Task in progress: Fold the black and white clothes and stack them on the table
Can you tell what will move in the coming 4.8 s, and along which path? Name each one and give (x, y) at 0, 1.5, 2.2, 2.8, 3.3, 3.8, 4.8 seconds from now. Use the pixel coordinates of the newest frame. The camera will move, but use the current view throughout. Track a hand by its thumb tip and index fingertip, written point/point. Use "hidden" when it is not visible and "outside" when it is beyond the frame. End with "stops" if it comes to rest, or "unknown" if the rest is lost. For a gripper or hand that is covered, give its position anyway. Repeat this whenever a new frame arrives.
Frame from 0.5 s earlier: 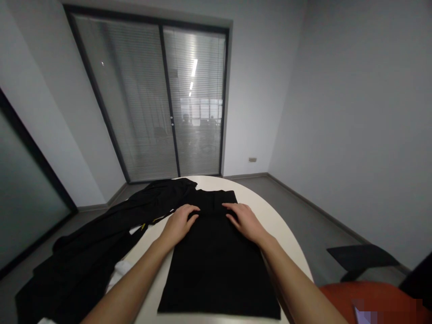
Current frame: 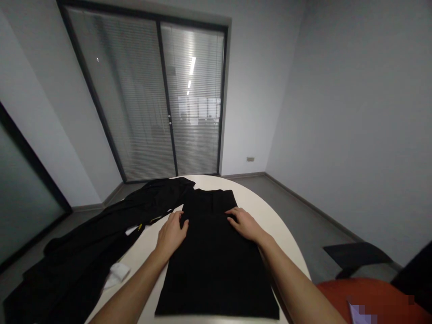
plain black garment: (215, 255) (212, 255) (212, 251) (213, 240) (213, 238) (213, 235) (212, 229)
left hand: (185, 220)/(183, 214) (179, 232)/(178, 227) (184, 215)/(184, 213) (186, 191)/(186, 186) (188, 202)/(190, 193) (188, 203)/(189, 191) (183, 221)/(177, 214)
right hand: (229, 219)/(226, 214) (240, 231)/(237, 210) (236, 214)/(233, 211) (237, 189)/(235, 186) (233, 197)/(230, 195) (232, 199)/(228, 192) (237, 213)/(241, 217)

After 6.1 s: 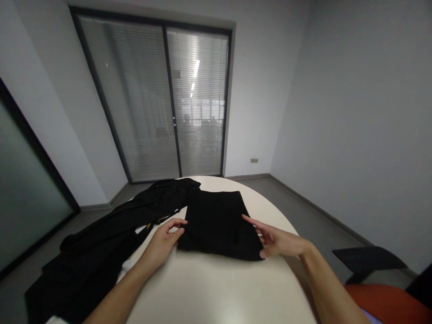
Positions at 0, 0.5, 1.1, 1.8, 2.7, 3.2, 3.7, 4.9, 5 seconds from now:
plain black garment: (218, 225) (221, 236) (220, 235) (220, 236) (221, 239) (221, 237) (221, 233) (225, 257) (224, 257)
left hand: (184, 228)/(187, 224) (185, 267)/(190, 251) (192, 245)/(194, 233) (192, 238)/(195, 231) (193, 200)/(191, 201) (195, 199)/(194, 199) (193, 199)/(189, 195) (180, 247)/(183, 250) (186, 238)/(186, 237)

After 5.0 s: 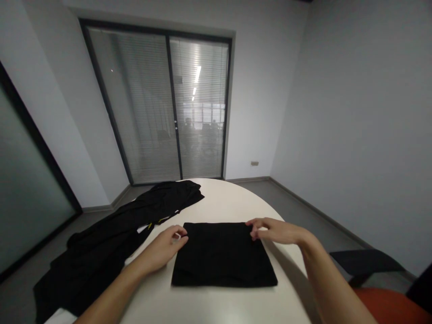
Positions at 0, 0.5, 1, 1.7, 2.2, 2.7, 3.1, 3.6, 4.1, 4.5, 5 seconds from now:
plain black garment: (221, 255) (221, 254) (220, 249) (218, 239) (218, 238) stops
left hand: (185, 236)/(185, 236) (192, 228)/(186, 223) (190, 222)/(186, 217) (188, 226)/(187, 217) (188, 228)/(185, 219) (196, 236)/(201, 220) (201, 254)/(207, 231) (196, 240)/(198, 223) (195, 263)/(203, 230) (195, 265)/(203, 232) (189, 263)/(201, 233)
right hand: (255, 235)/(254, 240) (244, 222)/(249, 226) (244, 217)/(244, 220) (244, 220)/(245, 217) (243, 216)/(244, 215) (231, 220)/(228, 210) (218, 273)/(209, 227) (221, 275)/(212, 225) (221, 274)/(213, 225) (225, 236)/(229, 216) (217, 267)/(202, 239)

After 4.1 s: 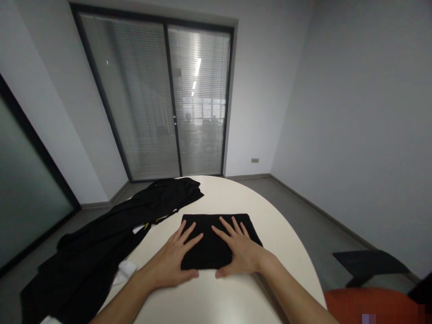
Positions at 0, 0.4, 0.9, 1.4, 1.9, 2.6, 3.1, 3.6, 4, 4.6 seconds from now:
plain black garment: (219, 240) (219, 240) (218, 238) (211, 230) (219, 238) (231, 235) (239, 223) (256, 207) (260, 204) (261, 201)
left hand: (193, 268)/(202, 233) (193, 270)/(202, 235) (187, 268)/(200, 236) (195, 252)/(197, 246) (224, 288)/(230, 275) (217, 288)/(229, 260) (210, 272)/(218, 244) (202, 258)/(206, 236) stops
right hand: (221, 281)/(213, 227) (225, 239)/(230, 217) (216, 273)/(201, 243) (236, 224)/(226, 216) (248, 223)/(241, 211) (244, 214)/(252, 205) (247, 205)/(243, 193) (266, 195)/(261, 187) (246, 213)/(244, 200) (247, 208)/(243, 198)

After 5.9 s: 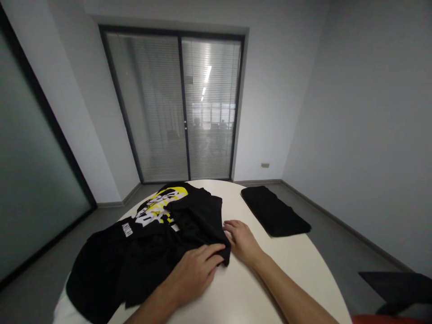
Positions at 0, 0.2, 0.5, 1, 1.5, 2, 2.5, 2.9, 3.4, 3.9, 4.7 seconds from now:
black Nike T-shirt: (178, 245) (179, 246) (181, 246) (189, 254) (188, 256) (194, 271) (194, 263) (207, 260) (205, 241) (201, 250) (201, 244)
left hand: (211, 265)/(223, 260) (209, 260)/(213, 244) (205, 257)/(202, 225) (210, 248)/(206, 225) (196, 245)/(205, 241) (210, 245)/(210, 232) (188, 224)/(185, 218) (212, 273)/(210, 241) (178, 219)/(177, 216) (212, 278)/(214, 254) (192, 244)/(181, 214)
right hand: (225, 234)/(220, 227) (227, 227)/(223, 231) (223, 239)/(219, 232) (220, 241)/(216, 235) (235, 232)/(232, 230) (227, 245)/(219, 224) (232, 228)/(230, 234) (242, 218)/(236, 205) (269, 202)/(267, 196) (236, 259)/(229, 228) (235, 242)/(230, 216)

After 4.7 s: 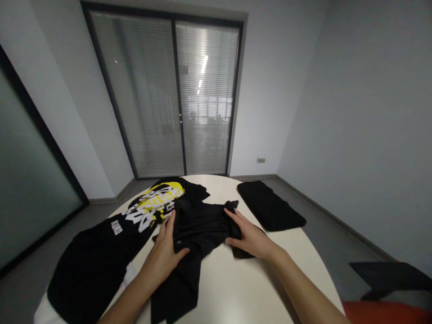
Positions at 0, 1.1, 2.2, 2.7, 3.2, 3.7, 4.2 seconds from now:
black Nike T-shirt: (194, 241) (193, 239) (214, 269) (210, 270) (204, 261) (198, 255) (196, 250)
right hand: (230, 239)/(226, 212) (229, 236)/(230, 215) (237, 230)/(242, 212) (248, 230)/(248, 221) (257, 207)/(252, 193) (239, 213)/(238, 205) (244, 212)/(242, 209)

